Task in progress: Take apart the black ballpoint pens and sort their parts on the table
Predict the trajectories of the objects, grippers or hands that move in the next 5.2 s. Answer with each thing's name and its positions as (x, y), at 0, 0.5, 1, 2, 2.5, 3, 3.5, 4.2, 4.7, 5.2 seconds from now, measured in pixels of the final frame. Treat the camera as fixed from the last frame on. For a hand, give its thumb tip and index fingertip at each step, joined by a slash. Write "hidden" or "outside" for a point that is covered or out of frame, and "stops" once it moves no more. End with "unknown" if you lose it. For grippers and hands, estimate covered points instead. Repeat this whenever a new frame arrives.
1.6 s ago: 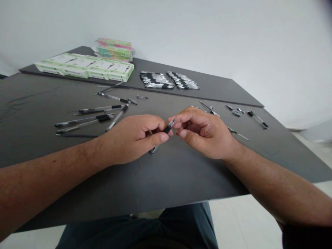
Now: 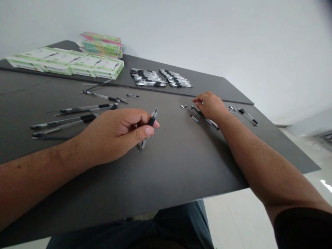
clear pen barrel with black grip: (148, 130) (149, 131) (142, 124) (144, 129) (145, 132) stops
silver pen tip cone: hidden (191, 106) (194, 101) (169, 125) (164, 128) (164, 131) stops
left hand: (153, 126)/(154, 130) (153, 126)/(154, 130) (148, 126)/(143, 131) (150, 132)/(153, 132) (151, 134)/(153, 134) (151, 136)/(152, 137) stops
right hand: (197, 103)/(192, 102) (194, 107)/(190, 107) (194, 101)/(193, 100) (171, 127)/(167, 127) (166, 129)/(162, 131) (158, 133)/(166, 136) (161, 135)/(168, 137) (159, 138)/(165, 139) (161, 137)/(165, 140) (162, 135)/(163, 137)

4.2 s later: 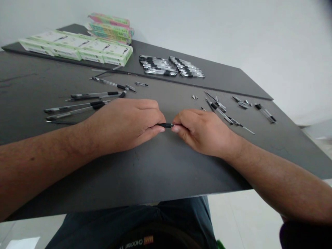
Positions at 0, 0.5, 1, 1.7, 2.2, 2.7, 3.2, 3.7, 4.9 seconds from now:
right hand: (169, 129)/(174, 131) (171, 129)/(175, 132) (171, 126)/(172, 129) (171, 126)/(172, 129) (171, 125)/(170, 128) (172, 127)/(172, 133) (172, 126)/(173, 131) (171, 126)/(172, 130) (216, 87)/(211, 86)

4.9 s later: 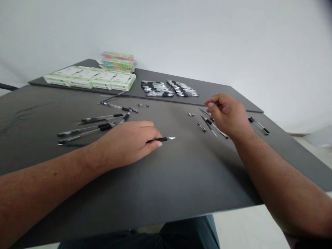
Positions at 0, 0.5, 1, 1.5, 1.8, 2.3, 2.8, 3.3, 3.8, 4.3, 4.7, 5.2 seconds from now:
clear pen barrel with black grip: (155, 140) (155, 139) (154, 137) (155, 139) (155, 141) (155, 142) (157, 144) (157, 144) (178, 103) (161, 97) (157, 97) (155, 95)
clear pen cap with black clip: (201, 127) (202, 127) (189, 128) (183, 136) (175, 140) (174, 141) (173, 144) (174, 144) (166, 100) (152, 97) (150, 97) (149, 95)
left hand: (159, 141)/(157, 145) (159, 141)/(158, 143) (158, 139)/(157, 141) (159, 141)/(159, 142) (160, 143)/(160, 145) (160, 144)/(160, 146) (159, 146)/(158, 149) (160, 146)/(160, 149) (157, 132)/(151, 131) (153, 134)/(149, 135) stops
right hand: (208, 106)/(204, 105) (204, 129)/(205, 129) (194, 130)/(189, 129) (186, 138)/(181, 138) (181, 141)/(176, 141) (180, 145)/(172, 144) (179, 146)/(171, 149) (172, 147)/(168, 148) (195, 108)/(192, 107) (175, 97)/(173, 97) (170, 97)/(170, 96) (167, 95)/(167, 96)

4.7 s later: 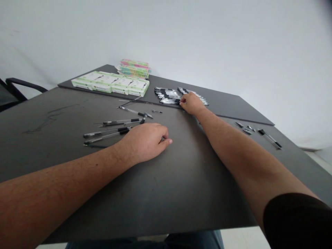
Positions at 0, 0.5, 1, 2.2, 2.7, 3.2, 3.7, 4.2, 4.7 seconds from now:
clear pen barrel with black grip: (231, 140) (231, 140) (231, 140) (233, 128) (222, 130) (222, 129) (210, 138) (198, 152) (201, 141)
black ink refill: (223, 137) (223, 137) (223, 137) (223, 137) (220, 134) (224, 133) (222, 144) (206, 154) (186, 127)
left hand: (167, 140)/(163, 142) (167, 140)/(163, 142) (168, 141)/(163, 143) (167, 141)/(161, 142) (167, 142)/(161, 142) (168, 142)/(162, 142) (178, 144)/(180, 136) (181, 144)/(185, 147) (173, 112)/(167, 114)
right hand: (181, 103)/(181, 103) (179, 102)/(179, 102) (214, 106)/(212, 107) (222, 126)/(219, 126) (217, 133)/(211, 130) (216, 133)/(212, 133) (197, 141)/(191, 142) (188, 153)/(189, 156) (195, 143)/(190, 145)

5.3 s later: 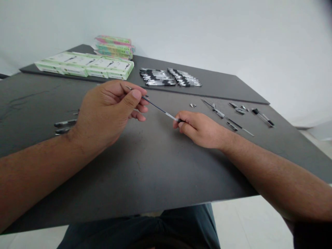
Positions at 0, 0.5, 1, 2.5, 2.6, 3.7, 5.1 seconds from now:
clear pen barrel with black grip: (184, 123) (184, 124) (179, 126) (158, 133) (158, 133) (156, 132) (154, 132)
black ink refill: (153, 104) (156, 107) (165, 121) hidden hidden hidden hidden
silver pen tip cone: (195, 105) (195, 105) (195, 105) (195, 105) (194, 106) (202, 110) hidden
left hand: (144, 90)/(146, 94) (149, 97)/(151, 100) (159, 122)/(163, 120) (155, 125)/(158, 124) (155, 125)/(158, 124) (156, 126)/(157, 124) (161, 132)/(163, 132)
right hand: (180, 127)/(174, 129) (179, 127)/(173, 130) (177, 129)/(163, 123) (197, 107)/(191, 105) (198, 107)/(192, 106) (203, 111)/(200, 112) (170, 121)/(180, 119)

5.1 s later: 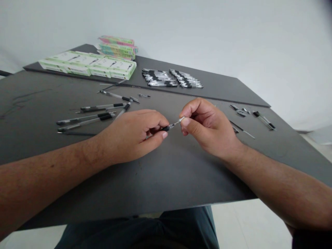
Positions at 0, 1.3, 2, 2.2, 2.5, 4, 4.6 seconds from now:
clear pen barrel with black grip: (156, 132) (156, 135) (156, 136) (158, 138) (157, 137) (160, 137) (153, 131)
silver pen tip cone: (182, 120) (172, 132) (175, 134) (173, 137) (173, 135) (169, 136) (170, 130)
left hand: (163, 132)/(164, 133) (163, 135)/(165, 137) (162, 137)/(166, 139) (163, 138)/(165, 140) (163, 138)/(166, 140) (160, 138)/(158, 143) (160, 132)/(161, 133)
right hand: (173, 122)/(183, 119) (171, 134)/(174, 137) (172, 139)/(175, 139) (172, 137)/(177, 142) (171, 138)/(177, 142) (168, 139)/(174, 144) (220, 98)/(218, 99)

